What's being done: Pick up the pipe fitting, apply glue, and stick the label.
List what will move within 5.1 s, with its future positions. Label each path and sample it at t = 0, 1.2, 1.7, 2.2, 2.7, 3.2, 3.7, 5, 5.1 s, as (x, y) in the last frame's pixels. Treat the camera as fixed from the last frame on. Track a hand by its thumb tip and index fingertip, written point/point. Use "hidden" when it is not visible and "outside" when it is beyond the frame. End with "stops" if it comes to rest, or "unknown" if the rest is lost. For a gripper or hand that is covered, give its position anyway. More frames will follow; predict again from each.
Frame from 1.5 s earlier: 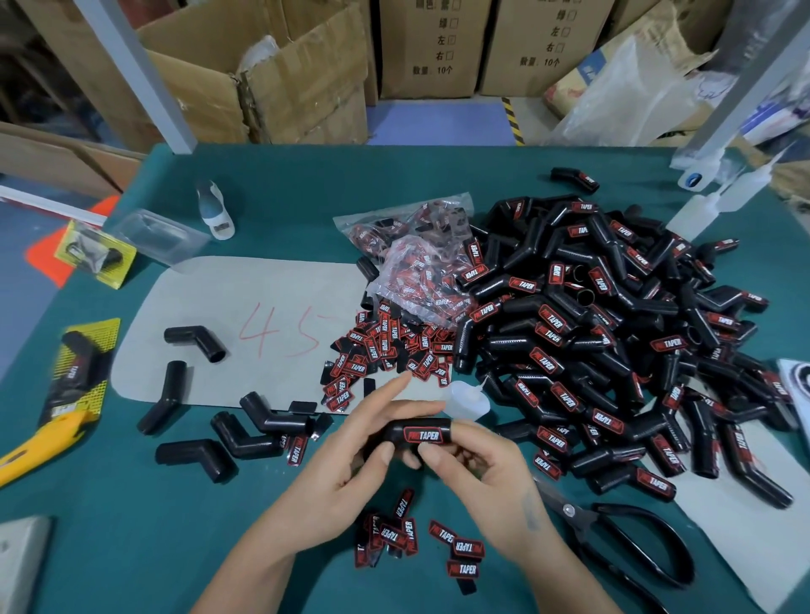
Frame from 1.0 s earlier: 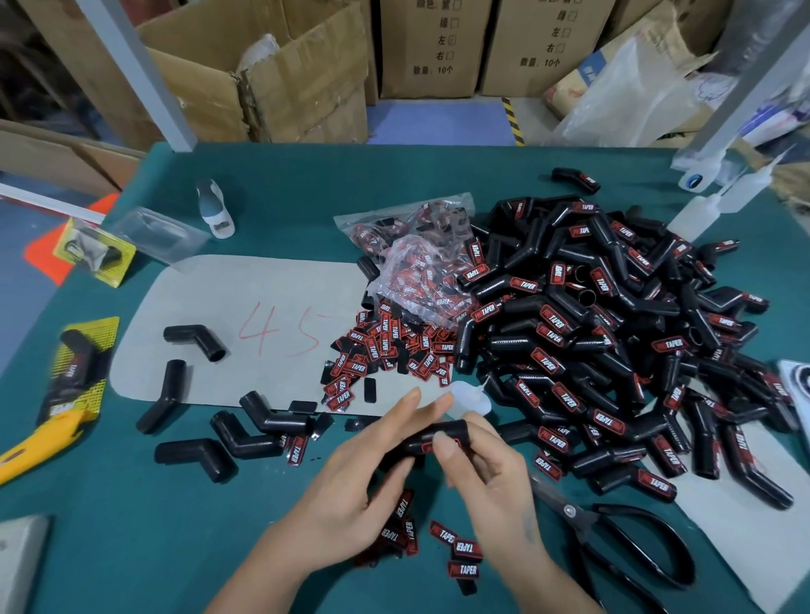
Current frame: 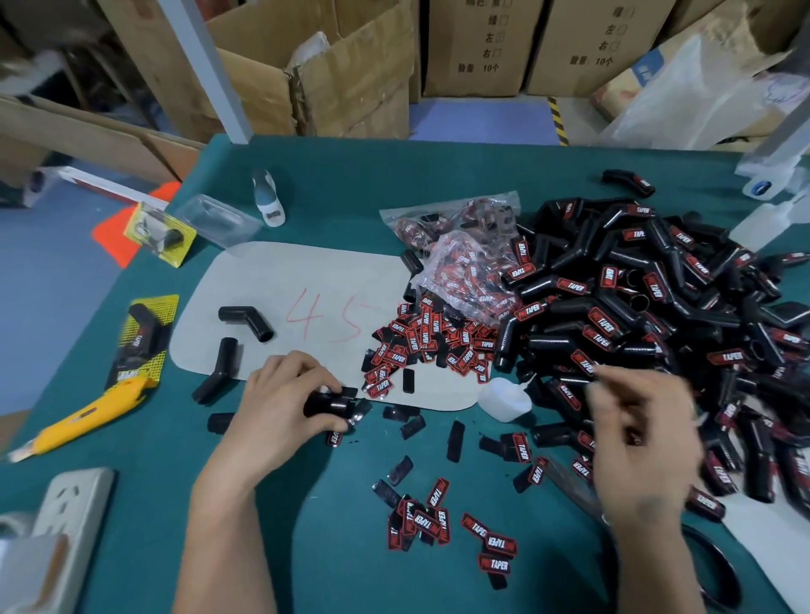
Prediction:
plain black elbow pipe fitting: (321, 404) (392, 381) (392, 382) (397, 383) stops
white glue squeeze bottle: (504, 399) (559, 411) (532, 430) (533, 429) (533, 430) stops
left hand: (347, 422)/(337, 394) (407, 389)/(409, 355) (408, 387)/(409, 357) (411, 392)/(418, 358) (411, 393)/(418, 357) (409, 395)/(419, 358) stops
right hand: (592, 381)/(600, 359) (535, 432)/(558, 404) (508, 436)/(538, 401) (507, 439)/(528, 405) (508, 439)/(531, 407) (509, 440)/(531, 409) (511, 441)/(530, 408) (519, 431)/(530, 406) (519, 432)/(531, 405)

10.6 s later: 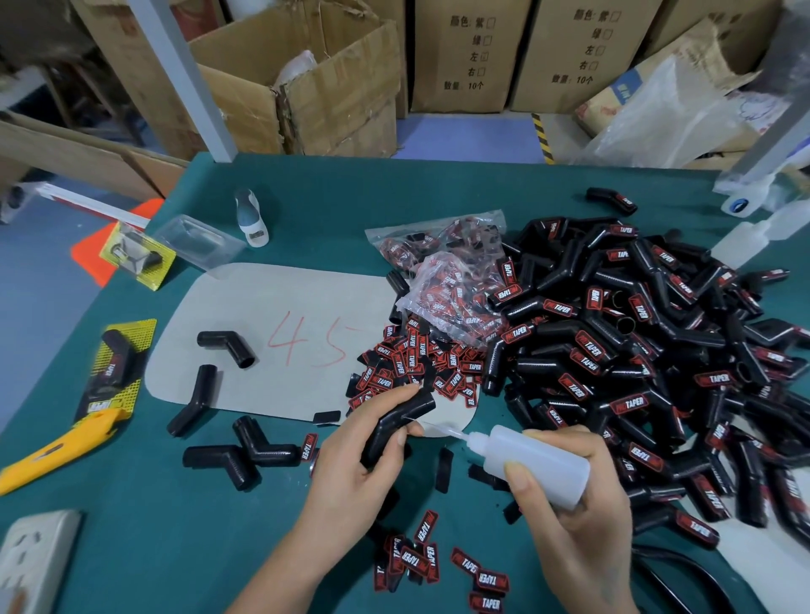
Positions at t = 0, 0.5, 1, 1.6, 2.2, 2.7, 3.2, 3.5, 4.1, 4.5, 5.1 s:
plain black elbow pipe fitting: (391, 420) (389, 420) (389, 419) (387, 419) (386, 419) (385, 418) (384, 417) (384, 416) (397, 411) (420, 429) (430, 439)
white glue squeeze bottle: (535, 465) (537, 464) (538, 464) (548, 460) (551, 458) (550, 459) (550, 459) (547, 460) (572, 448) (578, 456) (562, 465)
left hand: (396, 431)/(411, 386) (397, 430)/(411, 386) (396, 430)/(410, 386) (396, 428)/(409, 385) (396, 427)/(409, 383) (396, 426)/(409, 384) (396, 426)/(408, 383) (398, 428)/(410, 385) (388, 406)/(409, 377) (423, 437)/(410, 369) (433, 444)/(409, 387)
right hand: (510, 472)/(526, 438) (516, 472)/(532, 440) (512, 471)/(530, 438) (522, 465)/(543, 433) (527, 464)/(547, 434) (525, 463)/(543, 430) (527, 464)/(545, 432) (522, 464)/(542, 431) (557, 455)/(565, 427) (557, 464)/(570, 435) (536, 470)/(553, 436)

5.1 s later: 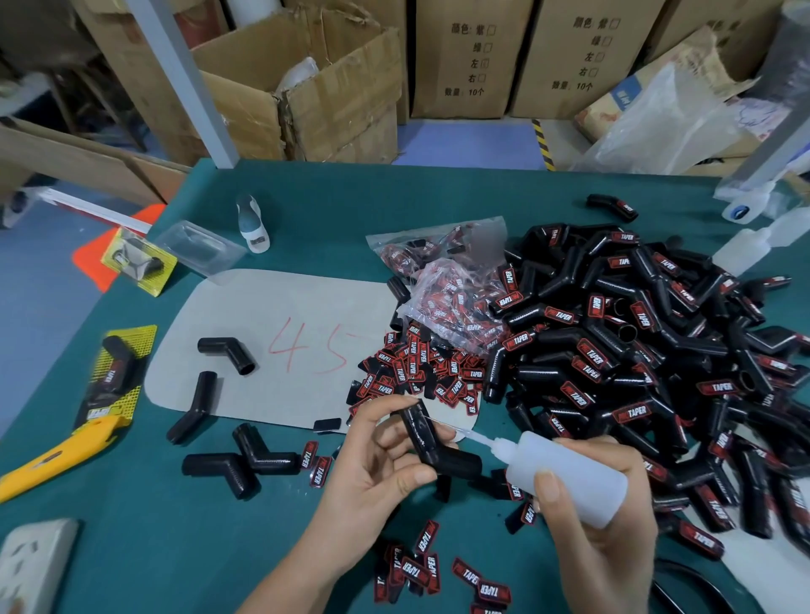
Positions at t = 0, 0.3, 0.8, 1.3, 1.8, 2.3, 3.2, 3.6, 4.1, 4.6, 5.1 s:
plain black elbow pipe fitting: (432, 449) (432, 450) (432, 450) (430, 449) (429, 450) (427, 449) (432, 451) (433, 452) (427, 446) (421, 440) (418, 439)
left hand: (434, 455)/(410, 396) (434, 455)/(412, 396) (434, 454)/(413, 398) (436, 459)/(412, 398) (438, 466)/(416, 402) (431, 461)/(414, 397) (435, 455)/(419, 388) (430, 457)/(419, 389) (426, 451)/(411, 385) (421, 447)/(406, 383) (420, 443)/(400, 381)

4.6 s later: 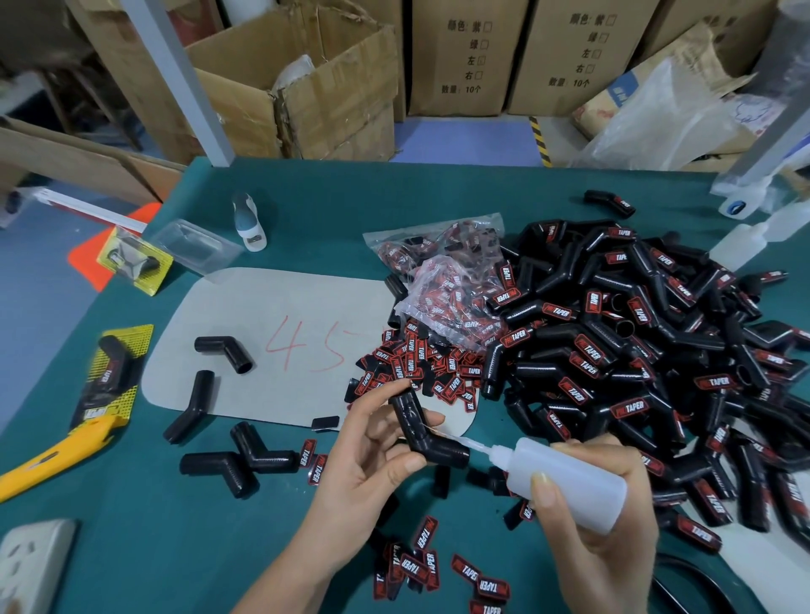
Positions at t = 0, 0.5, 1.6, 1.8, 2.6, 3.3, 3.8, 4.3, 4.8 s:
plain black elbow pipe fitting: (419, 437) (416, 435) (420, 409) (422, 410) stops
white glue squeeze bottle: (564, 482) (564, 484) (566, 489) (563, 488) (563, 491) (567, 491) (557, 498) stops
left hand: (420, 444)/(403, 380) (418, 440)/(397, 378) (397, 427)/(404, 400) (391, 428)/(396, 408) (384, 426)/(397, 421) (386, 430)/(397, 416) (390, 430)/(406, 419) (383, 431)/(402, 423) (383, 431)/(398, 431)
right hand: (535, 482)/(556, 451) (531, 484)/(554, 452) (538, 489)/(562, 456) (534, 489)/(560, 456) (530, 491)/(553, 457) (537, 496)/(561, 464) (506, 501)/(531, 469) (503, 438)/(527, 416) (522, 505)/(543, 472)

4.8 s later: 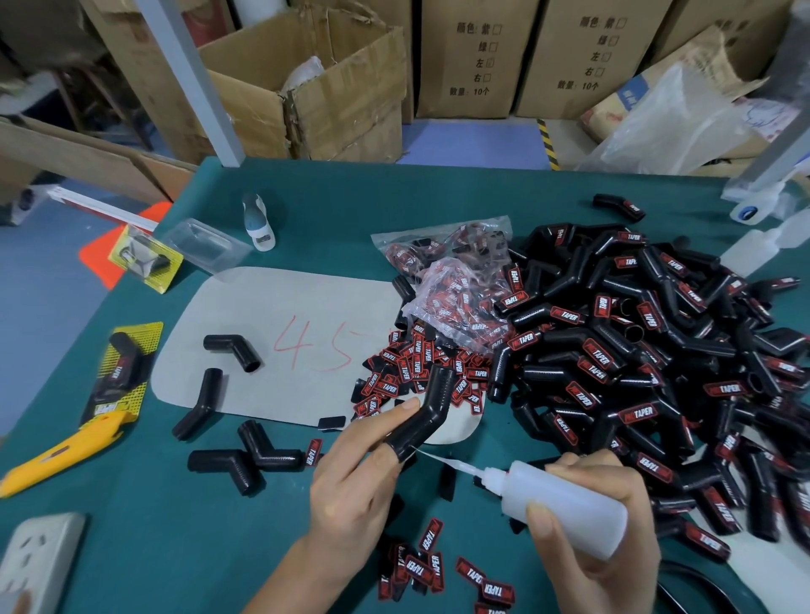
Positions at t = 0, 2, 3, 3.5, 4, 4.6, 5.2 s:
white glue squeeze bottle: (562, 508) (569, 505) (564, 506) (570, 500) stops
right hand: (529, 509)/(552, 476) (529, 488)/(552, 459) (548, 504)/(559, 468) unknown

